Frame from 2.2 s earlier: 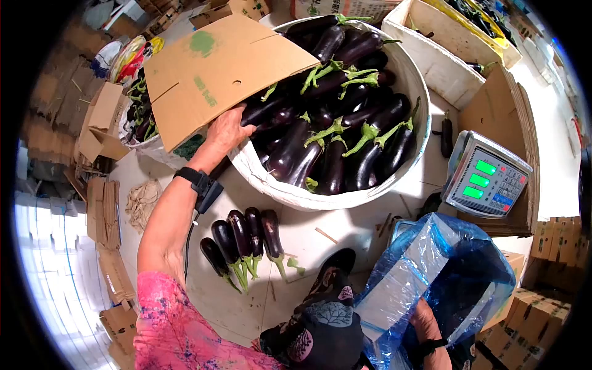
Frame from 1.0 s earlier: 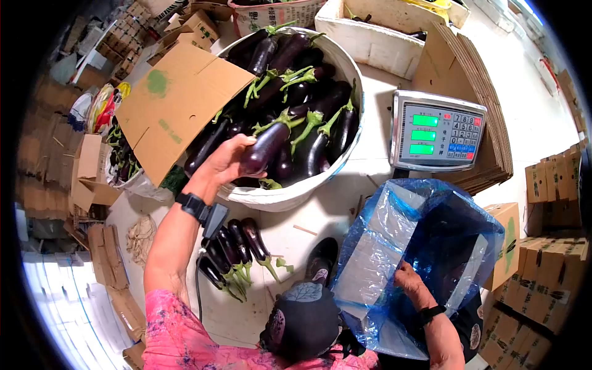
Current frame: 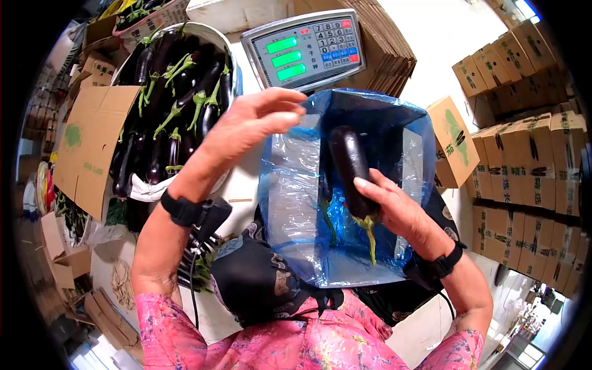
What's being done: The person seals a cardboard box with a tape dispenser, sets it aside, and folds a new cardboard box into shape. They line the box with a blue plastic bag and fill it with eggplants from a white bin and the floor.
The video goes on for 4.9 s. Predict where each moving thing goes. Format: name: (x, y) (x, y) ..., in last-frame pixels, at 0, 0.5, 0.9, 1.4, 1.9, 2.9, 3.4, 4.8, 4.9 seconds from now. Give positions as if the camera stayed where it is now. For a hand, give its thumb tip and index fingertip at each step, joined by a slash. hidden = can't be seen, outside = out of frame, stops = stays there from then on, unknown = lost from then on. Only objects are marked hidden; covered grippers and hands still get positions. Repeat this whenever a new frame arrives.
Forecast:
plump purple eggplant: (352, 172) (346, 185) hidden hidden hidden hidden hidden hidden hidden
glossy dark eggplant: (209, 120) (209, 120) (209, 125) (172, 128) (190, 137) (366, 180) (356, 183) hidden hidden
large dark eggplant: (211, 76) (211, 76) (211, 76) (211, 76) (211, 76) (211, 76) (211, 76) (190, 83) (188, 91)
left hand: (299, 118)/(303, 101) (160, 152)/(164, 143) (206, 119)/(184, 101) (163, 114)/(178, 118) (170, 124)/(193, 112) (372, 180)/(374, 175) (358, 193)/(365, 186) (167, 126)/(172, 121) (159, 143)/(167, 134)
right hand: (359, 179)/(350, 183) (333, 180)/(341, 183) (336, 186)/(348, 187) (335, 185)/(350, 188) (340, 184)/(349, 179) (407, 147)/(407, 143) (405, 149)/(406, 142) (368, 167)/(366, 157) (363, 170)/(362, 159)

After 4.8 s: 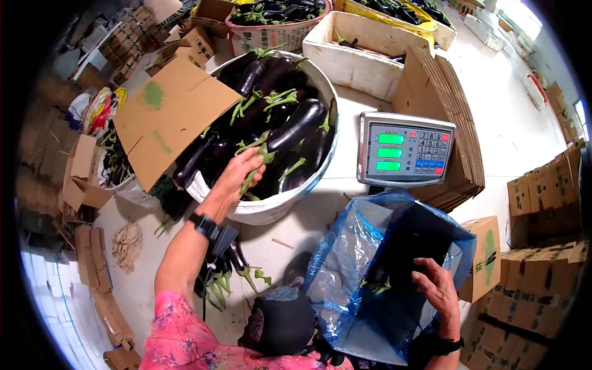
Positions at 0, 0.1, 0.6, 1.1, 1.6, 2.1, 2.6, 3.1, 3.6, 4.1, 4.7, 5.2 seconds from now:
large dark eggplant: (296, 127) (295, 136) (256, 182) (274, 207) (382, 343) (412, 321) (396, 291) (395, 286) (395, 289) (397, 283) stops
long purple eggplant: (287, 133) (287, 133) (287, 133) (287, 133) (287, 133) (287, 133) (287, 133) (287, 133) (287, 133) (287, 133) (288, 132) (279, 118)
curved dark eggplant: (319, 149) (319, 149) (319, 149) (319, 149) (319, 149) (319, 149) (319, 149) (319, 149) (322, 142) (269, 122) (282, 154) (282, 154)
left hand: (262, 157)/(267, 154) (252, 172)/(261, 166) (214, 235)/(217, 209) (224, 259)/(220, 222) (329, 304)/(359, 284) (364, 245)/(373, 233) (327, 242)/(332, 235) (309, 221)/(316, 215) (326, 148)/(313, 135) (272, 132)/(265, 116) (277, 143)/(276, 125) (259, 141)/(261, 136)
right hand: (415, 273)/(416, 262) (412, 274)/(412, 263) (401, 281)/(400, 269) (394, 282)/(392, 269) (416, 350)/(380, 321) (425, 314)/(412, 308) (389, 291)/(407, 293) (377, 303)/(393, 272) (382, 323)/(387, 302) (380, 309)/(387, 297) (381, 296)/(385, 293) (382, 296)/(386, 295)

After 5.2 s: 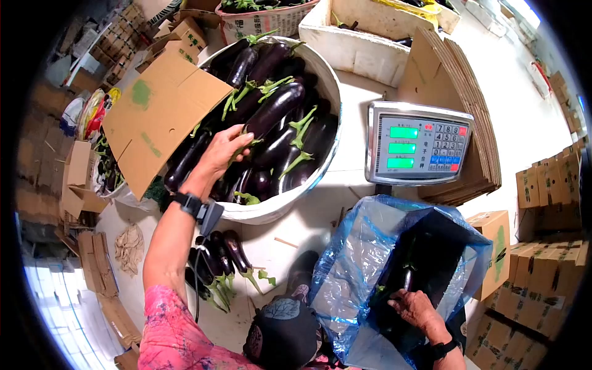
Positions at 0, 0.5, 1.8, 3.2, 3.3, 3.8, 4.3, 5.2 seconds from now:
large dark eggplant: (406, 285) (409, 286) (401, 291) (404, 283) (404, 282) (405, 283) (410, 287) (409, 321)
long purple eggplant: (275, 110) (378, 304) (379, 300) stops
curved dark eggplant: (276, 148) (276, 148) (276, 148) (283, 168) (285, 168) (278, 156) (385, 290) (438, 293)
left hand: (253, 138)/(256, 131) (342, 298)/(367, 265) (387, 285)/(404, 277) (295, 164)/(282, 159) (294, 166)/(281, 158) (269, 134)/(267, 127) (403, 273)/(410, 196) (423, 294)/(436, 294)
right hand: (391, 302)/(396, 299) (395, 307)/(396, 302) (386, 324)/(388, 316) (375, 315)/(384, 305) (377, 314)/(386, 304) (386, 311)/(392, 297) (392, 308)/(398, 298) (456, 282)/(458, 281)

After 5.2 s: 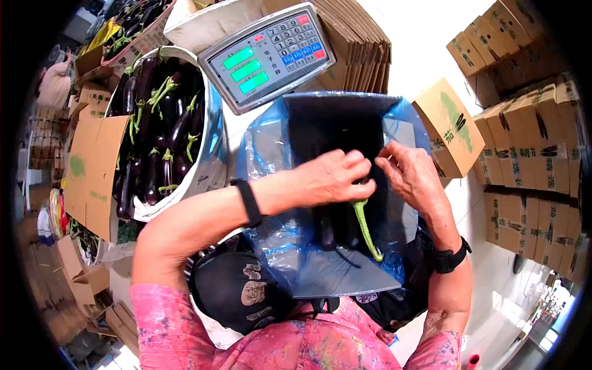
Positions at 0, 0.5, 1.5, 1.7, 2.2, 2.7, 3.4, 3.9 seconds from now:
curved dark eggplant: (361, 180) (354, 188) (357, 176) (356, 173) (352, 172) (350, 170) (356, 174) (359, 176)
dark long-stemmed eggplant: hidden hidden (181, 123) (181, 123) (195, 112) (153, 104) (316, 197) (311, 216)
left hand: (351, 191)/(368, 184) (345, 220)/(353, 208) (150, 173)/(150, 167) (162, 154)/(163, 149) (199, 111)/(199, 105) (165, 115)/(154, 101) (322, 222)/(334, 215) (302, 226)/(314, 226)
right hand: (381, 159)/(387, 159) (367, 178)/(369, 177) (361, 198)/(349, 180) (358, 197)/(351, 182) (351, 197)/(343, 181) (349, 196)/(342, 181) (355, 195)/(353, 190) (355, 200)/(351, 190)

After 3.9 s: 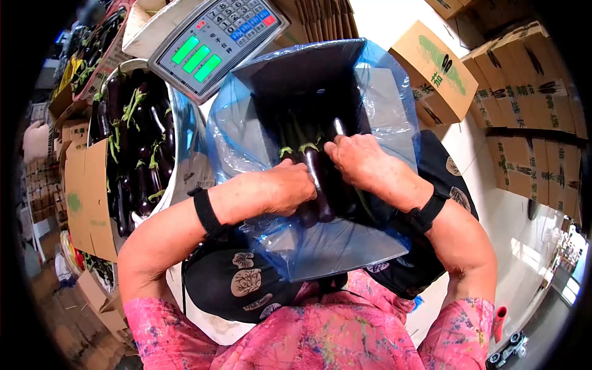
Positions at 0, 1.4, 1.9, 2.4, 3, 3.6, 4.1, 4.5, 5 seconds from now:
flat cardboard sheet: (86, 199) (86, 199) (86, 199) (86, 199) (86, 199) (86, 199) (85, 209) (88, 220) (81, 235)
shiny purple eggplant: hidden hidden (185, 150) (185, 146) (140, 162) (162, 150) stops
left hand: (291, 202)/(305, 200) (125, 209)/(126, 204) (184, 141)/(176, 142) (190, 136)/(186, 145) (112, 188)/(130, 173) (132, 174)/(136, 167) (99, 236)/(101, 229) (95, 276)/(97, 274) (108, 228)/(112, 225)
right hand: (342, 163)/(336, 154) (342, 162)/(327, 147) (338, 161)/(329, 146) (334, 162)/(321, 139) (332, 163)/(319, 141) (335, 162)/(323, 141) stops

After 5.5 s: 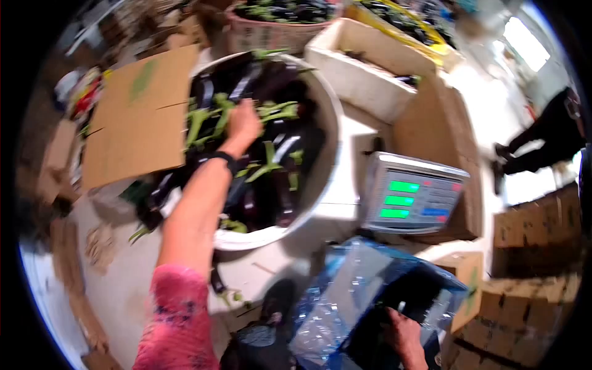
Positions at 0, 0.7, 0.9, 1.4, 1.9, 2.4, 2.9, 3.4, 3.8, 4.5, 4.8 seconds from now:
curved dark eggplant: (399, 310) (395, 309) (397, 311) (396, 312) (399, 311) (394, 322) (390, 328) stops
long dark purple eggplant: (242, 120) (271, 79) (287, 65) (433, 311) (387, 310) (381, 309) (381, 309) (381, 309) hidden hidden hidden
left hand: (252, 105)/(246, 110) (256, 111)/(250, 101) (275, 132)/(277, 137) (389, 362)/(369, 369) (388, 325)/(374, 332) outside/(323, 316) (183, 312)/(172, 299) (206, 303)/(194, 287) (211, 304)/(196, 288) (204, 303)/(204, 301) (210, 311)/(195, 296)
right hand: (383, 327)/(388, 312) (381, 323)/(386, 310) (382, 325)/(388, 315) (388, 333)/(390, 320) (391, 332)/(392, 318) (385, 347)/(386, 329) outside outside outside outside outside

